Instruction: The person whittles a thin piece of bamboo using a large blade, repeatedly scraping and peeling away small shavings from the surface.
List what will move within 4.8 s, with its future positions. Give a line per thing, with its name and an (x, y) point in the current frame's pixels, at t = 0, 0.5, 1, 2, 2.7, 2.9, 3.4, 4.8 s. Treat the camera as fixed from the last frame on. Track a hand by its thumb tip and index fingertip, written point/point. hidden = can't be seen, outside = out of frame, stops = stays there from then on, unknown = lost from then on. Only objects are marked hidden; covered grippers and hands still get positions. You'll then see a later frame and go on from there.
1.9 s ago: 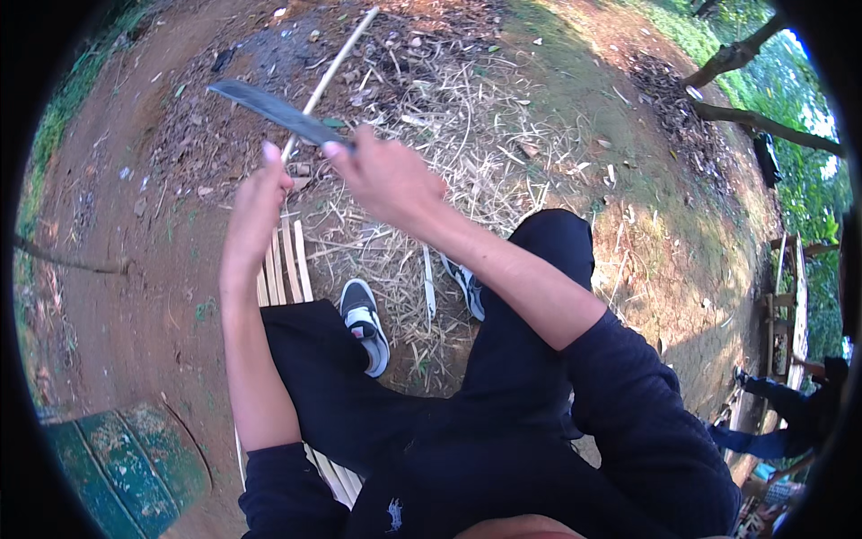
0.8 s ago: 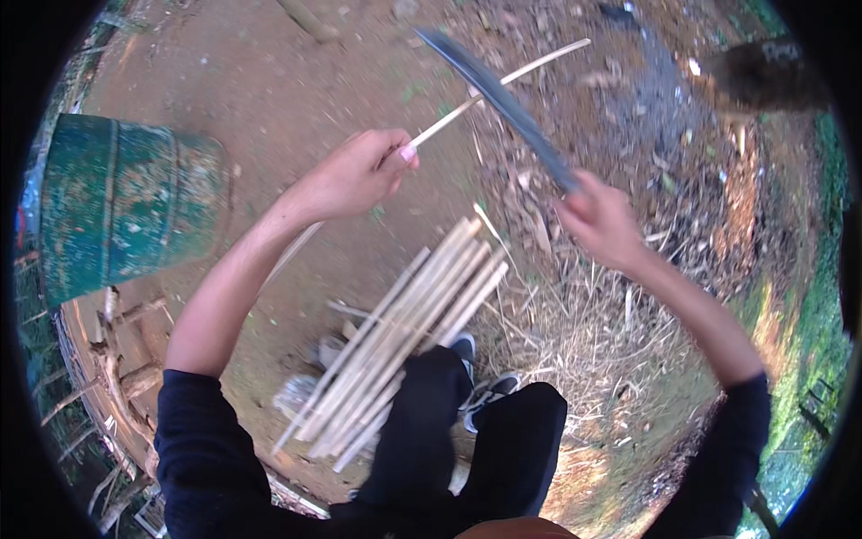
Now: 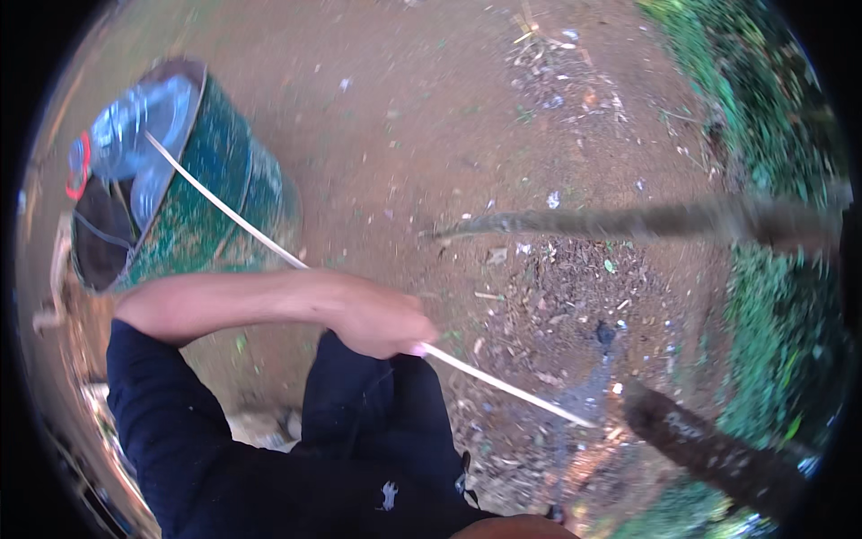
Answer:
large steel machete: (555, 509) (475, 382) (428, 57) outside outside outside outside outside
long thin bamboo strip: (364, 313) (233, 288) outside outside outside outside outside hidden
left hand: (424, 350)/(412, 344) (328, 242)/(329, 249) outside outside outside outside outside unknown
right hand: (543, 509)/(547, 508) (462, 437)/(473, 444) (437, 181)/(434, 198) outside outside outside outside outside

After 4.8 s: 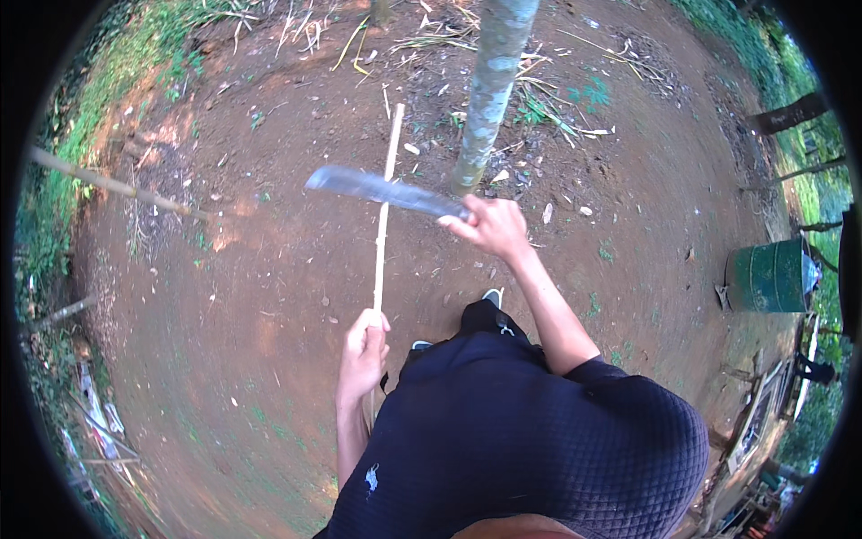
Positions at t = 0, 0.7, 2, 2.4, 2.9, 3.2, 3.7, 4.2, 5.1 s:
large steel machete: (393, 194) (539, 134) (672, 96) (684, 77) (720, 80) (728, 85) (751, 96) (769, 119) (796, 158)
long thin bamboo strip: (377, 305) (550, 171) (689, 109) (701, 94) (734, 104) (738, 100) (748, 96) (765, 119) (791, 157)
left hand: (377, 317)/(386, 332) (552, 170)/(554, 189) (689, 108)/(692, 120) (702, 94)/(705, 103) (734, 103)/(736, 111) (739, 99)/(741, 107) (748, 95)/(749, 100) (766, 121)/(765, 124) (793, 159)/(790, 160)
right hand: (443, 225)/(474, 218) (580, 156)/(599, 157) (691, 109)/(698, 110) (701, 89)/(704, 92) (733, 98)/(735, 105) (738, 100)/(742, 108) (756, 106)/(758, 117) (774, 133)/(774, 143) (802, 170)/(800, 174)

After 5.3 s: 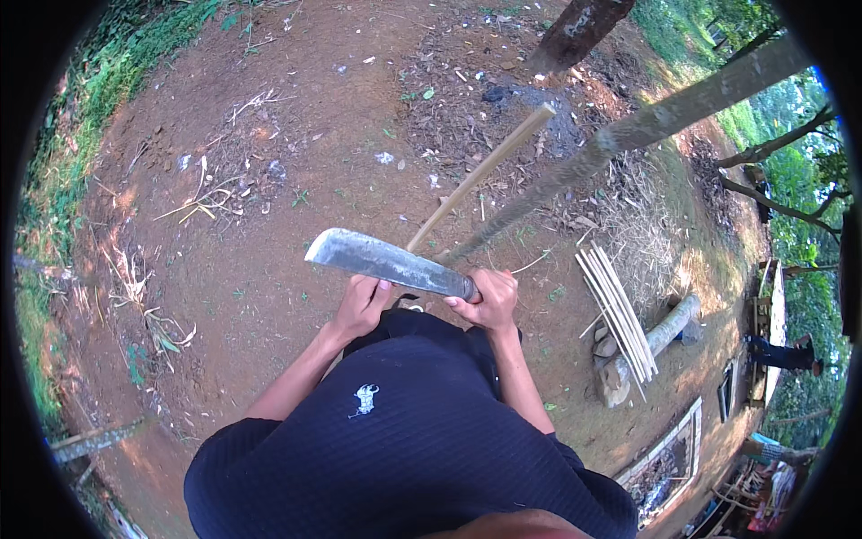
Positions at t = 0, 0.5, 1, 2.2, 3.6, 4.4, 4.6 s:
large steel machete: (395, 265) (572, 288) (645, 231) (707, 206) (710, 228) (655, 208) (659, 216)
long thin bamboo strip: (403, 257) (584, 275) (639, 226) (707, 207) (722, 227) (661, 224) (665, 224)
left hand: (388, 282)/(391, 284) (579, 292)/(583, 283) (637, 239)/(631, 241) (708, 208)/(705, 210) (723, 225)/(723, 228) (663, 222)/(661, 226) (667, 225)/(665, 228)
right hand: (440, 297)/(473, 286) (604, 312)/(625, 309) (665, 263)/(671, 266) (720, 226)/(720, 230) (721, 233)/(724, 228) (665, 220)/(666, 221) (668, 226)/(670, 226)

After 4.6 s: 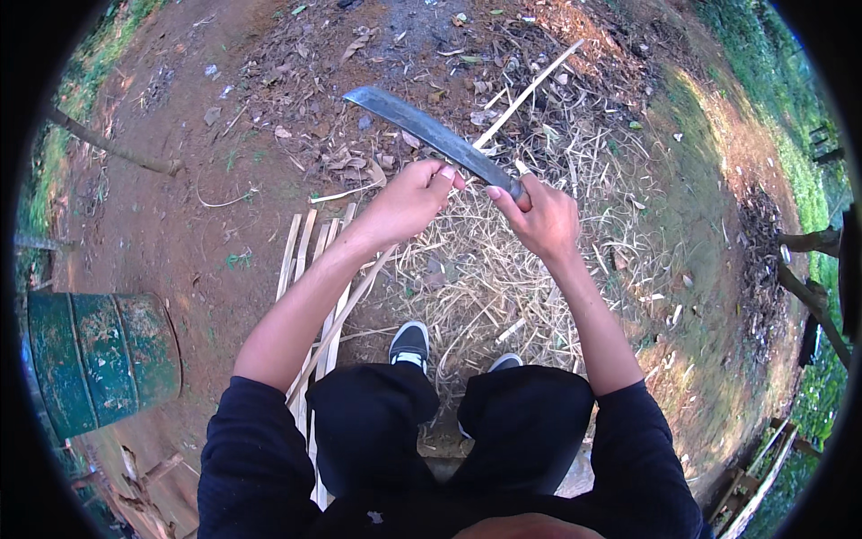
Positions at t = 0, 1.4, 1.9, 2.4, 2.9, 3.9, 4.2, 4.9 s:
large steel machete: (438, 136) (443, 206) (668, 151) (438, 186) (470, 187) (525, 180) (604, 147) (454, 214)
long thin bamboo strip: (451, 170) (464, 282) (430, 259) (427, 264) (453, 281) (447, 295) (425, 299) (430, 306)
left hand: (453, 170)/(458, 189) (475, 284)/(475, 275) (447, 265)/(439, 249) (436, 275)/(430, 280) (445, 290)/(442, 304) (439, 289)/(425, 329) (426, 287)/(410, 332) (429, 296)/(411, 332)
right hand: (488, 190)/(526, 207) (507, 289)/(560, 292) (629, 247)/(620, 274) (505, 282)/(561, 291) (541, 283)/(578, 290) (563, 276)/(589, 285) (600, 238)/(609, 264) (533, 283)/(571, 281)

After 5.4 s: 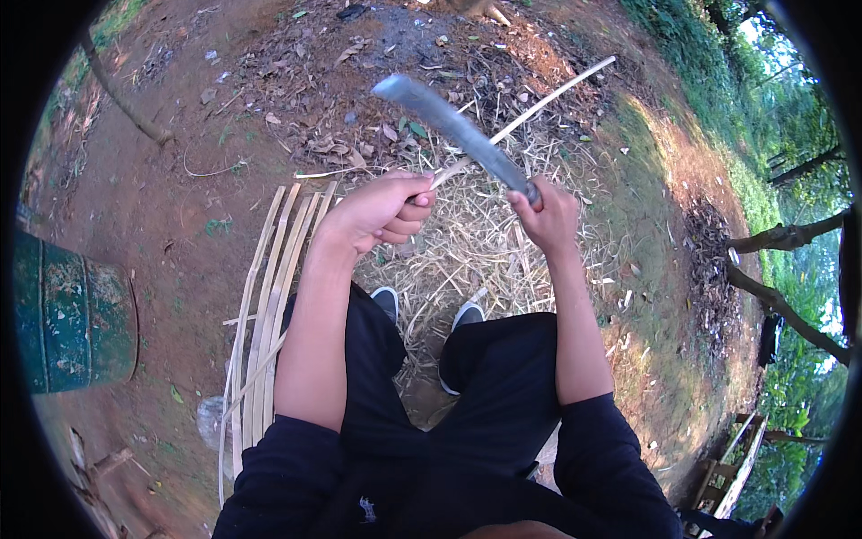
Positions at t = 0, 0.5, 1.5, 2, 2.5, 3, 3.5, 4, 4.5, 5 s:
large steel machete: (461, 131) (428, 167) (600, 120) (503, 126) (546, 154) (564, 187) (558, 196) (614, 180) (622, 198) (645, 177)
long thin bamboo strip: (435, 182) (425, 183) (398, 186) (431, 179) (503, 185) (536, 215) (523, 213) (481, 208) (460, 206) (480, 180)
left hand: (429, 176)/(415, 200) (420, 173)/(405, 199) (397, 183)/(385, 216) (429, 171)/(411, 204) (504, 180)/(484, 208) (532, 211)/(511, 236) (521, 210)/(498, 236) (481, 204)/(464, 231) (459, 201)/(437, 230) (484, 182)/(473, 202)
right hand: (508, 190)/(534, 200) (496, 197)/(527, 201) (584, 164)/(564, 198) (522, 181)/(547, 204) (566, 215)/(579, 238) (589, 243)/(601, 265) (591, 245)/(604, 270) (613, 222)/(608, 257) (618, 224)/(607, 257) (624, 213)/(602, 242)

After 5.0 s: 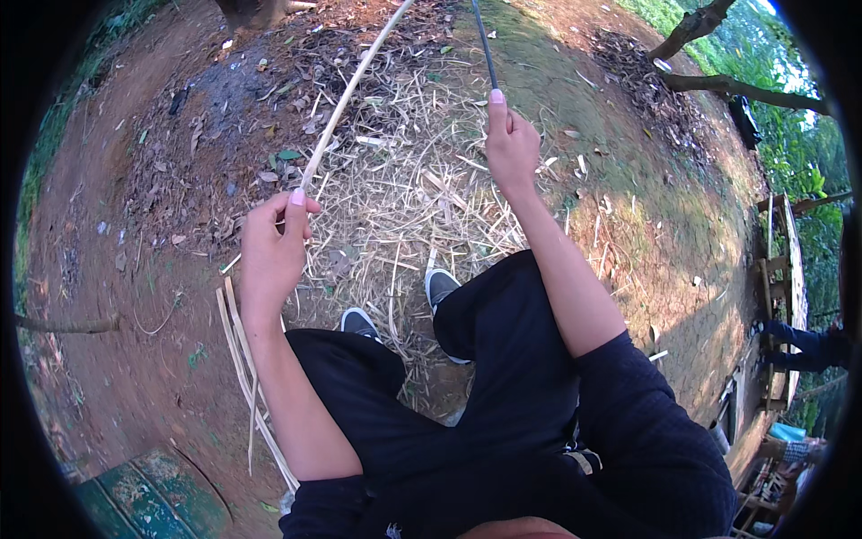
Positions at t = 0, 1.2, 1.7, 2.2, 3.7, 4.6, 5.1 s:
large steel machete: (485, 47) (297, 163) (294, 158) (397, 85) (402, 117) (452, 59) (345, 155)
long thin bamboo strip: (302, 191) (304, 191) (324, 190) (343, 204) (360, 182) (358, 194) (368, 183)
left hand: (303, 192)/(314, 213) (303, 193)/(303, 214) (322, 197)/(318, 217) (348, 197)/(345, 208) (363, 176)/(359, 195) (361, 190)/(353, 204) (369, 180)/(361, 194)
right hand: (486, 99)/(490, 143) (367, 173)/(408, 168) (364, 179)/(407, 183) (433, 128)/(464, 160) (458, 145)/(496, 136) (471, 109)/(489, 151) (421, 167)/(461, 157)

